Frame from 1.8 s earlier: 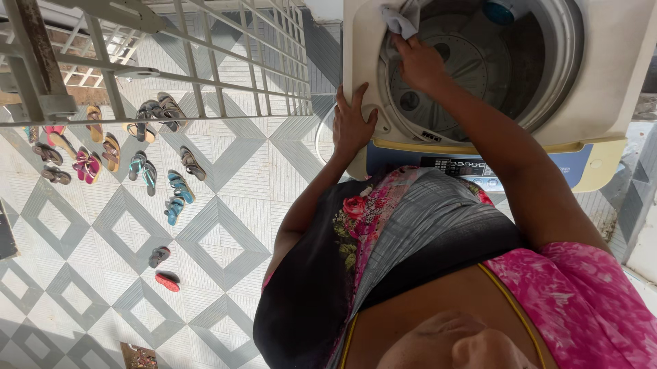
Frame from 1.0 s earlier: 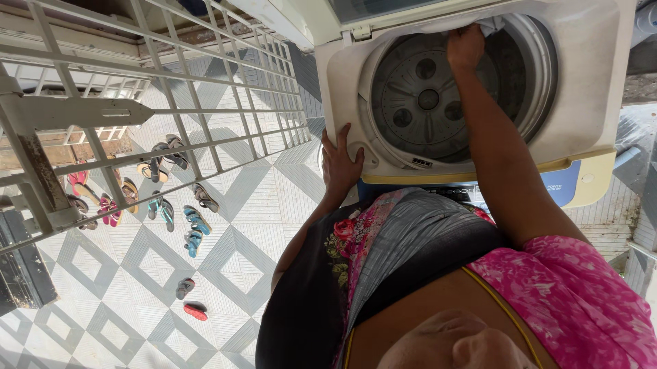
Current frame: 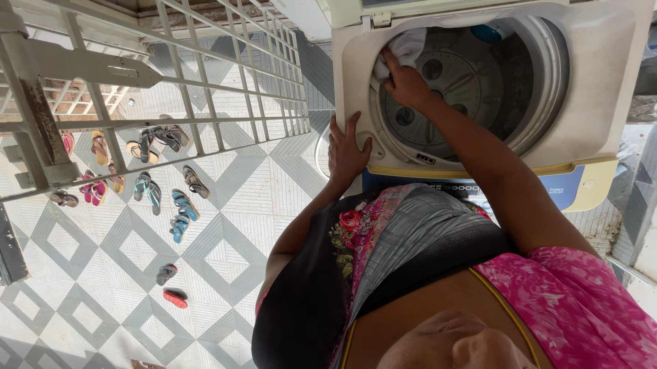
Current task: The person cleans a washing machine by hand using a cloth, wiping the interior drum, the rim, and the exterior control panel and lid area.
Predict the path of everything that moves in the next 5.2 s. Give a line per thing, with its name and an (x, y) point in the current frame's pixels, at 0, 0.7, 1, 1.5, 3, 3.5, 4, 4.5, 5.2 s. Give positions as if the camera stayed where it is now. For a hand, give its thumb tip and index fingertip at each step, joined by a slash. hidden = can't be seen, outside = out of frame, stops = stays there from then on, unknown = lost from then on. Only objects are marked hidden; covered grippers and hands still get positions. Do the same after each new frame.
light grey cloth: (402, 49) (391, 71) (378, 85) (383, 85) (435, 160) (447, 158) (370, 133) (374, 125) (393, 130)
left hand: (370, 141)/(357, 111) (369, 141)/(356, 113) (370, 139)/(356, 112) (369, 138)/(355, 111) (369, 139)/(353, 121) (369, 140)/(352, 118) (354, 130)/(333, 111) (353, 129)/(339, 109) (369, 124)/(370, 108)
right hand: (387, 79)/(400, 37) (387, 106)/(379, 82) (379, 99)/(380, 90) (384, 117)/(379, 107) (443, 166)/(436, 154) (456, 166)/(454, 150) (376, 159)/(367, 151) (389, 145)/(376, 138) (408, 137)/(400, 128)

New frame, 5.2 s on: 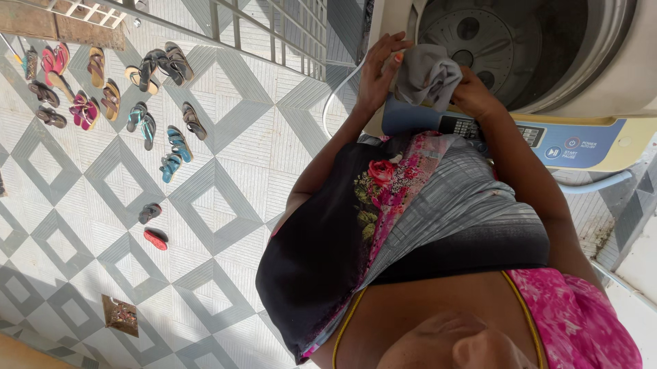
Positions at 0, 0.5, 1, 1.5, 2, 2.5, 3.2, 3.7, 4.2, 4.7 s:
light grey cloth: (427, 75) (407, 52) (399, 44) (391, 36) outside outside (397, 20) outside outside (393, 8)
left hand: (405, 62)/(409, 43) (378, 25)/(387, 32) unknown
right hand: (440, 88)/(432, 76) (459, 53)/(453, 53) (449, 97)/(452, 83) stops

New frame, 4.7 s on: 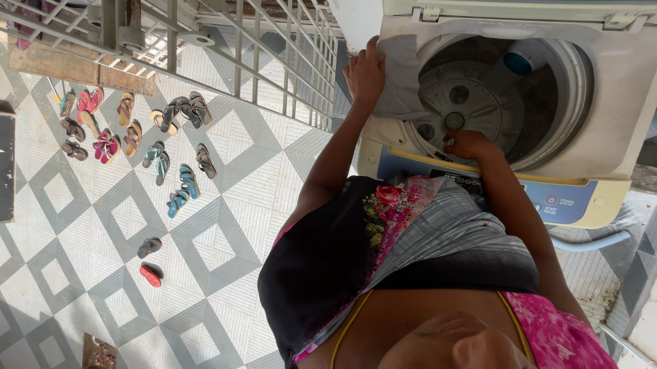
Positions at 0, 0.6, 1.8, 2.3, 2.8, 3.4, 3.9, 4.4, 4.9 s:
light grey cloth: (396, 76) (400, 51) (408, 56) (413, 47) (405, 44) (404, 48) (402, 49) (393, 84) (392, 100)
left hand: (383, 57)/(373, 37) (400, 64)/(361, 33) (404, 63)/(394, 25) (407, 49)/(403, 12) (400, 46)/(389, 10) (404, 57)/(396, 17) (401, 55)/(388, 17) (396, 113)/(393, 59) (381, 116)/(387, 78)
right hand: (446, 151)/(447, 141) (446, 152)/(448, 141) (442, 130)/(440, 109) (435, 128)/(435, 114) (439, 122)/(437, 110) (439, 121)/(437, 109) (439, 123)/(439, 110) (439, 126)/(440, 114) (439, 119)/(439, 107)

